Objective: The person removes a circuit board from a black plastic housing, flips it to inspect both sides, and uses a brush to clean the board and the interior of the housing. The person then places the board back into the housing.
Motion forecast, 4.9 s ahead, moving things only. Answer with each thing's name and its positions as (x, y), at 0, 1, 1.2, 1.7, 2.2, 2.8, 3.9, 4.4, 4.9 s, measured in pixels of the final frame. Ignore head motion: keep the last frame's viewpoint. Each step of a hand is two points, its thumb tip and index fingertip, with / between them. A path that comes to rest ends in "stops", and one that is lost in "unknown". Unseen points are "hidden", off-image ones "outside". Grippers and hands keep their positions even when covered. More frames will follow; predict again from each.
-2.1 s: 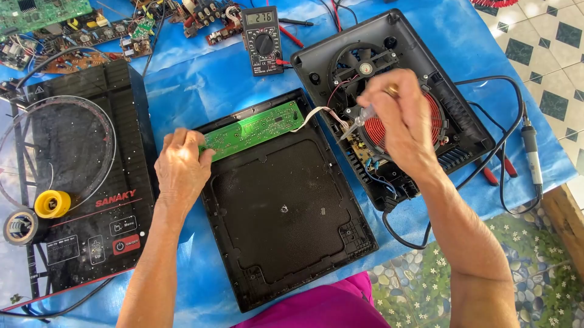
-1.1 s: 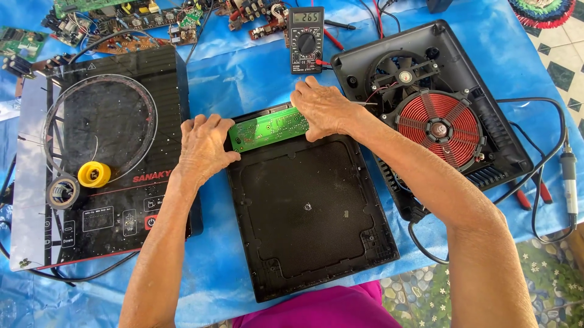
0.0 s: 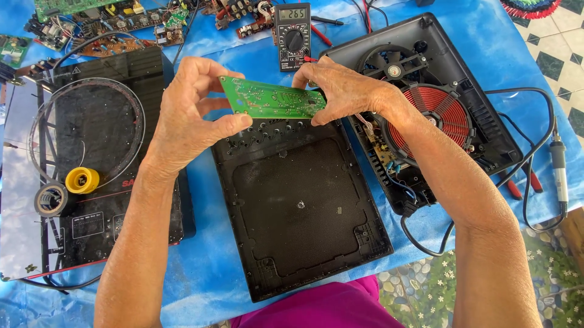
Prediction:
long green and orange circuit board: (274, 99) (333, 67) (339, 70) (369, 79) (398, 82) (395, 98) (391, 83) (361, 74) (335, 69)
clear-handled screwdriver: hidden hidden hidden hidden (429, 146) (416, 158) (418, 153) (397, 118) (392, 118)
left hand: (251, 119)/(224, 81) (360, 61)/(328, 22) (366, 62)/(336, 22) (373, 58)/(351, 23) (310, 130)/(302, 99) (319, 122)/(322, 97) (313, 116)/(313, 101) (307, 112)/(318, 123) (308, 95)/(332, 106)
right hand: (315, 123)/(298, 94) (332, 112)/(342, 93) (329, 101)/(351, 95) (370, 87)/(371, 97) (416, 98)/(416, 96) (414, 114)/(420, 120) (410, 97)/(409, 93) (381, 67)/(374, 66) (356, 70)/(350, 66)

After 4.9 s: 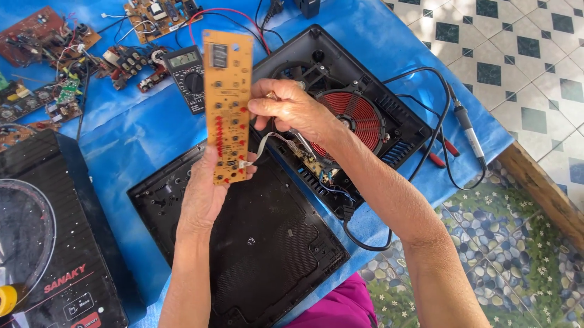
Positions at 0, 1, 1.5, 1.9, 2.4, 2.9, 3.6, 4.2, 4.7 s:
long green and orange circuit board: (228, 109) (191, 103) (186, 105) (191, 106) (208, 109) (226, 115) (235, 118) (223, 114) (225, 112)
clear-handled screwdriver: (299, 138) (355, 139) (349, 147) (349, 147) (349, 147) (324, 159) (319, 161) (246, 243) (271, 239)
left hand: (207, 143)/(240, 143) (183, 148)/(216, 131) (182, 149)/(214, 133) (182, 151)/(213, 134) (193, 153)/(227, 139) (202, 149)/(240, 144) (208, 153)/(236, 147) (203, 151)/(231, 137) (207, 151)/(230, 132)
right hand: (248, 105)/(243, 102) (296, 148)/(302, 150) (295, 151)/(304, 148) (295, 149)/(305, 149) (295, 148)/(303, 147) (260, 161)/(255, 144) (253, 171)/(255, 163) (264, 256)/(267, 264) (287, 238)/(287, 247)

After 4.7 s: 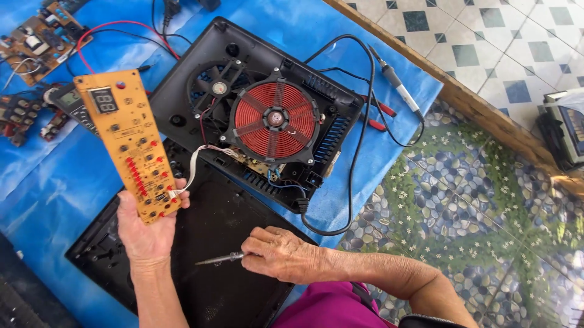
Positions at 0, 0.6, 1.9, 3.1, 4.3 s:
long green and orange circuit board: (132, 146) (198, 133) (196, 113) (165, 101) (165, 101)
clear-handled screwdriver: (234, 257) (225, 253) (292, 171) (297, 168) (297, 168)
flat black cooktop cover: (195, 255) (195, 255) (195, 255) (195, 255) (194, 284)
left hand: (124, 196)/(153, 162) (179, 192)/(189, 171) (170, 168)/(176, 155) (87, 157)/(96, 158) (52, 238)/(63, 242)
right hand: (248, 252)/(251, 260) (251, 251)/(237, 264) (308, 169)/(311, 174) (322, 249)/(319, 241) (294, 250)/(289, 230)

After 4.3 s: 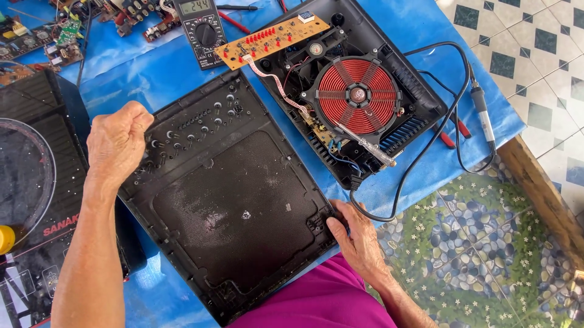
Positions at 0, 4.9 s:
flat black cooktop cover: (243, 210) outside
left hand: (130, 124)/(138, 131) outside
right hand: (332, 220)/(330, 202) outside

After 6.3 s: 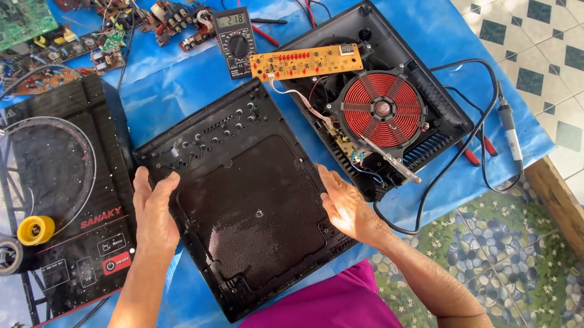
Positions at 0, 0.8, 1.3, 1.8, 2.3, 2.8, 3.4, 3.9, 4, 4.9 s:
left hand: (182, 185)/(162, 170) (186, 171)/(160, 154) (191, 168)/(159, 154) (195, 181)/(165, 161) (202, 183)/(177, 163) (200, 185)/(187, 167) (232, 186)/(216, 167) (268, 184)/(268, 173) (263, 186)/(265, 175) (260, 192)/(263, 183)
right hand: (323, 195)/(316, 165) (321, 188)/(316, 157) (319, 191)/(316, 163) (321, 198)/(318, 173) (535, 180)/(528, 176) (533, 161)/(538, 154) (469, 114)/(462, 115) (473, 159)/(477, 136) (473, 160)/(473, 148) (451, 158)/(441, 157)

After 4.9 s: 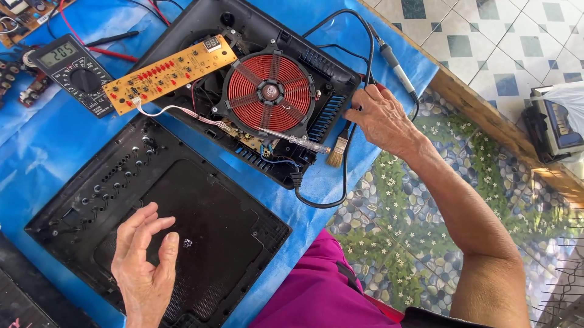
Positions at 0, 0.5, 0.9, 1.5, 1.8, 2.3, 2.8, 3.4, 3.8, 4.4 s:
long green and orange circuit board: (170, 74) (170, 74) (170, 74) (170, 74) (170, 74) (170, 74) (174, 73) (175, 65) (203, 74) (220, 79)
black-handled paintbrush: (345, 135) (345, 135) (372, 136) (267, 137) (255, 137) (264, 107) (322, 33) (330, 39) (292, 49) (275, 49)
left hand: (172, 232)/(171, 221) (173, 236)/(173, 225) (179, 226)/(180, 216) (229, 182)/(194, 141) (241, 158)/(226, 140) (217, 130)/(210, 112) (117, 96)/(114, 96) (120, 107)/(119, 104) (151, 118)/(149, 109) (171, 112)/(170, 98)
right hand: (354, 115)/(346, 117) (354, 113)/(355, 119) (401, 125)/(395, 130) (311, 114)/(289, 111) (272, 123)/(257, 117) (268, 95)/(261, 96) (337, 11)/(326, 18) (351, 25)/(340, 25) (307, 47)/(298, 42) (281, 43)/(276, 46)

